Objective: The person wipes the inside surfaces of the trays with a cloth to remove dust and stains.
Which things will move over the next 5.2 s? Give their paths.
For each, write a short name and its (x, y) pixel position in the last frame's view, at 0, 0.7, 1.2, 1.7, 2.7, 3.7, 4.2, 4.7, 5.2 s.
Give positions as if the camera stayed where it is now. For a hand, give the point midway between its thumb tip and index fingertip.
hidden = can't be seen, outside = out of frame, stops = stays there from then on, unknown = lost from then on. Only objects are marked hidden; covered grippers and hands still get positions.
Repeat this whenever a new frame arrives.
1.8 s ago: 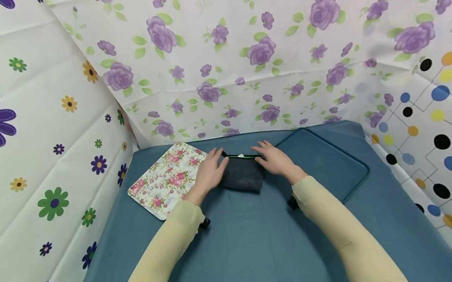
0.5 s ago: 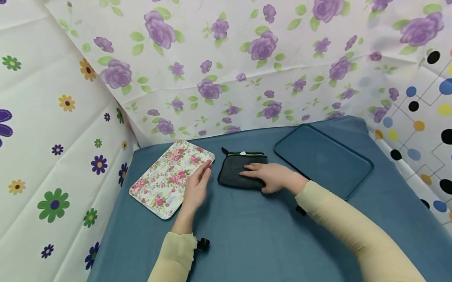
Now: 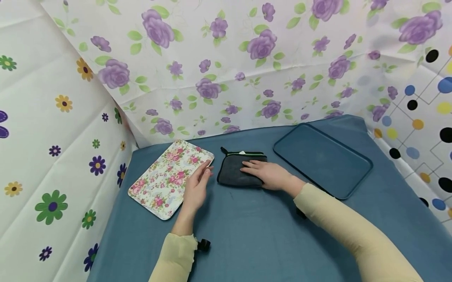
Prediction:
dark gray cloth with green underside: (242, 169) (242, 168) (247, 163) (263, 153) (281, 143) (291, 141) (292, 142) stops
left hand: (208, 164) (206, 164) (206, 163) (205, 164) (203, 163) (150, 163) (152, 164) (150, 167) (148, 169)
right hand: (247, 175) (249, 172) (252, 162) (264, 150) (282, 141) (293, 138) stops

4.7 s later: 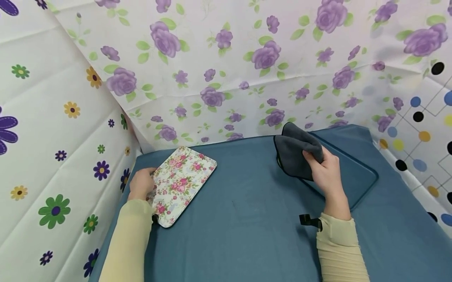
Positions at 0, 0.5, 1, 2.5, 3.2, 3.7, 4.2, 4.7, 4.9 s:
dark gray cloth with green underside: (297, 152) (298, 151) (299, 151) (299, 153) (312, 150) (307, 142) (285, 140) (272, 134) (265, 139)
white tray with pink floral pattern: (174, 185) (174, 186) (179, 195) (190, 198) (234, 174) (252, 168) (261, 171) (272, 169) (274, 167)
left hand: (153, 173) (151, 175) (160, 176) (162, 187) (202, 166) (221, 162) (231, 166) (238, 167) (240, 169)
right hand: (299, 148) (300, 148) (301, 147) (301, 147) (311, 142) (308, 134) (284, 137) (258, 145) (251, 152)

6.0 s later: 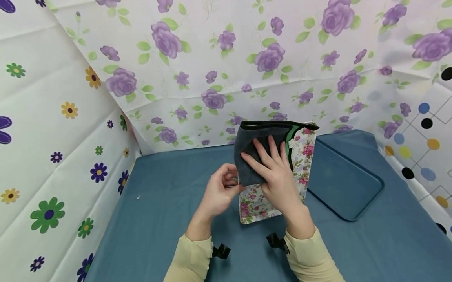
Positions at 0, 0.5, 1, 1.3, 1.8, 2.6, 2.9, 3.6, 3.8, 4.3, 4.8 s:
dark gray cloth with green underside: (265, 150) (265, 151) (266, 151) (264, 151) (271, 147) (288, 141) (295, 139) (302, 137) stops
white tray with pink floral pattern: (275, 172) (274, 170) (273, 169) (271, 169) (267, 167) (267, 168) (265, 165) (263, 164) (262, 162) (261, 162) (266, 163)
left hand: (241, 176) (239, 175) (239, 173) (235, 174) (233, 171) (232, 169) (230, 168) (229, 166) (229, 167) (229, 166) (233, 169)
right hand: (251, 161) (253, 162) (255, 161) (255, 161) (259, 156) (273, 149) (282, 150) (288, 145) stops

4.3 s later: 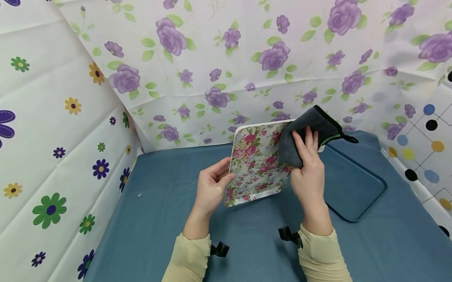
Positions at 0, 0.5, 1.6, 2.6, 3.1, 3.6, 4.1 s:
dark gray cloth with green underside: (308, 136) (307, 136) (265, 152) (279, 144) (292, 140) (298, 138) (296, 138)
right hand: (294, 144) (292, 145) (257, 164) (270, 157) (280, 153) (285, 151) (284, 150)

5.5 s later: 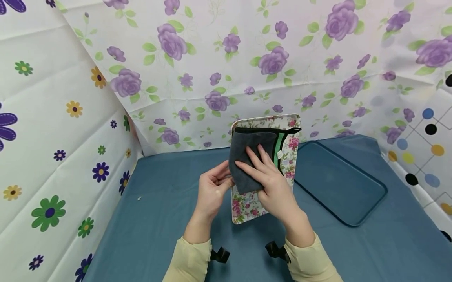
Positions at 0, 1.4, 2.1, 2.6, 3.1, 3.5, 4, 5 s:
dark gray cloth with green underside: (256, 157) (282, 145) (287, 144) (276, 148) (255, 160) (249, 162) (250, 162) (273, 152)
white tray with pink floral pattern: (263, 168) (262, 166) (263, 166) (261, 164) (259, 168) (258, 166) (260, 166) (254, 166)
left hand: (232, 167) (227, 166) (228, 167) (227, 166) (226, 164) (225, 163) (225, 164) (221, 163)
right hand: (249, 171) (272, 160) (275, 157) (266, 162) (247, 172) (244, 176) (245, 178) (266, 165)

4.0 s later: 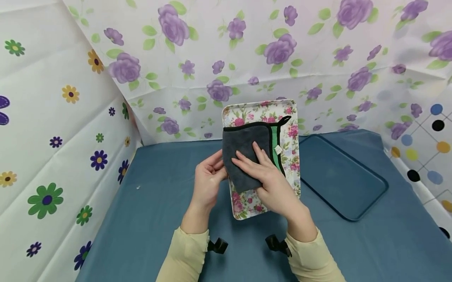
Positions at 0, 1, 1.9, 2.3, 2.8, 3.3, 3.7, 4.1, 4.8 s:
dark gray cloth with green underside: (251, 154) (275, 145) (264, 149) (265, 148) (258, 151) (251, 156) (251, 157) (249, 158) (258, 159)
left hand: (226, 156) (222, 155) (220, 150) stops
right hand: (246, 170) (268, 158) (256, 162) (257, 162) (250, 165) (245, 170) (245, 171) (244, 171) (251, 172)

